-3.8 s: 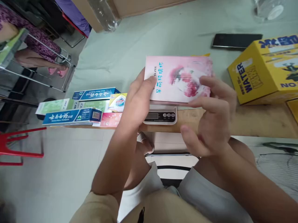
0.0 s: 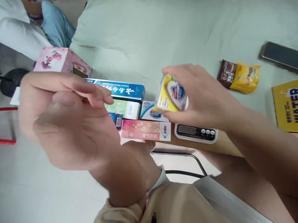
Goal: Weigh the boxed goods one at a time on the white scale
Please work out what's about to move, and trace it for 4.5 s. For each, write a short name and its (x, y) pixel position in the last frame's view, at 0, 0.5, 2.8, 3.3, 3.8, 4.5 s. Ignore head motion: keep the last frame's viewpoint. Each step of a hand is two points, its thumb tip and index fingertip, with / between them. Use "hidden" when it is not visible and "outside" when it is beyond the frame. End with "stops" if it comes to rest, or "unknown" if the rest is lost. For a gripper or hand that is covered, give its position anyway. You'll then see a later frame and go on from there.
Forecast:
yellow Safeguard soap box: (172, 94) (154, 108) (156, 110) stops
yellow COME ON water box: (286, 105) (286, 105) (217, 96) (221, 98) (280, 67) (121, 56)
left hand: (58, 81)/(79, 97) (43, 114)/(48, 133) (235, 121)/(217, 95) (239, 129)/(204, 93) unknown
right hand: (164, 112)/(156, 75) (152, 117)/(158, 99) (221, 134)/(251, 112) (249, 136)/(249, 104) unknown

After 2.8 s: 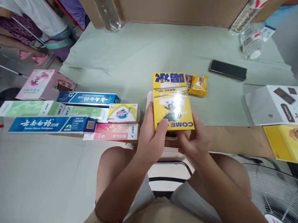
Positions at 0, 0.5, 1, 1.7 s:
yellow COME ON water box: (172, 101) (171, 101) (146, 81) (94, 75)
left hand: (166, 116)/(160, 99) (158, 119)/(150, 98) unknown
right hand: (175, 131)/(187, 110) (187, 128)/(187, 105) (167, 119)/(169, 86) (90, 61)/(98, 67)

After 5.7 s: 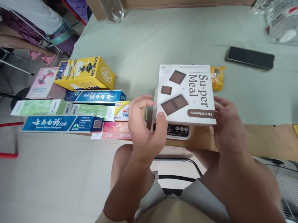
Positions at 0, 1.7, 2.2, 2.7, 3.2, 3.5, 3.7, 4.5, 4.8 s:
white Super Meal box: (186, 94) (186, 87) (186, 88) (185, 94) (203, 85) (152, 46) (142, 61) (129, 64) (124, 65)

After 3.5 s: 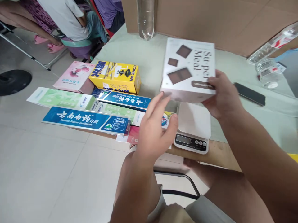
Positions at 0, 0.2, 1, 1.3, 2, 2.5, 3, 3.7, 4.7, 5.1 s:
white Super Meal box: (189, 69) (169, 77) (157, 76) (153, 76) stops
yellow cartoon puff snack box: (296, 166) (296, 166) (296, 166) (296, 166) (296, 166) (297, 157) (292, 123) (194, 112) (182, 69) (160, 72)
left hand: (175, 115)/(172, 98) (153, 110)/(153, 99) (149, 114)/(156, 107) (154, 112)/(164, 107) outside outside unknown
right hand: (204, 80)/(204, 70) (181, 78)/(183, 73) unknown

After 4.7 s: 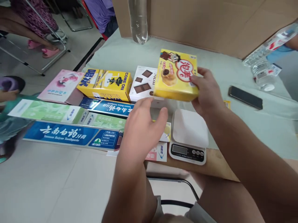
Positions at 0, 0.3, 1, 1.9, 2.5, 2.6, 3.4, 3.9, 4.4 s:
yellow cartoon puff snack box: (177, 75) (154, 77) (141, 73) stops
round cream Dove jar: hidden hidden hidden outside outside outside (204, 123) (206, 125) (205, 127)
left hand: (164, 107)/(159, 101) (153, 107)/(150, 106) (201, 116)/(197, 109) outside outside outside (213, 136)/(214, 111) (222, 142)/(214, 121) (168, 116)/(175, 119)
right hand: (186, 77)/(192, 70) (161, 80)/(163, 75) (256, 119)/(247, 123) outside outside outside (205, 141)/(219, 119) (205, 147)/(228, 120) (200, 143)/(216, 117)

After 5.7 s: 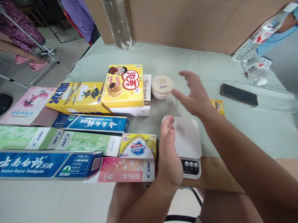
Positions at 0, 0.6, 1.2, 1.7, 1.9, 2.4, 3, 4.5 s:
small yellow soap packet: (218, 107) (215, 109) (225, 111) (195, 134) (195, 134) (196, 130) (146, 126) (160, 128)
small brown cocoa packet: (201, 104) (201, 104) (201, 104) (201, 104) (201, 104) (201, 104) (201, 104) (203, 113)
left hand: (168, 127)/(170, 117) (207, 150)/(205, 132) (200, 141)/(199, 130) (188, 136)/(187, 126) (190, 138)/(190, 127) (200, 144)/(202, 139) (116, 132)/(124, 142) (212, 147)/(218, 155)
right hand: (173, 95)/(178, 77) (203, 117)/(207, 111) (220, 125)/(229, 118) (203, 138)/(203, 123) (203, 139)/(204, 125) (198, 140)/(198, 129) (155, 131)/(149, 127) (203, 121)/(201, 114)

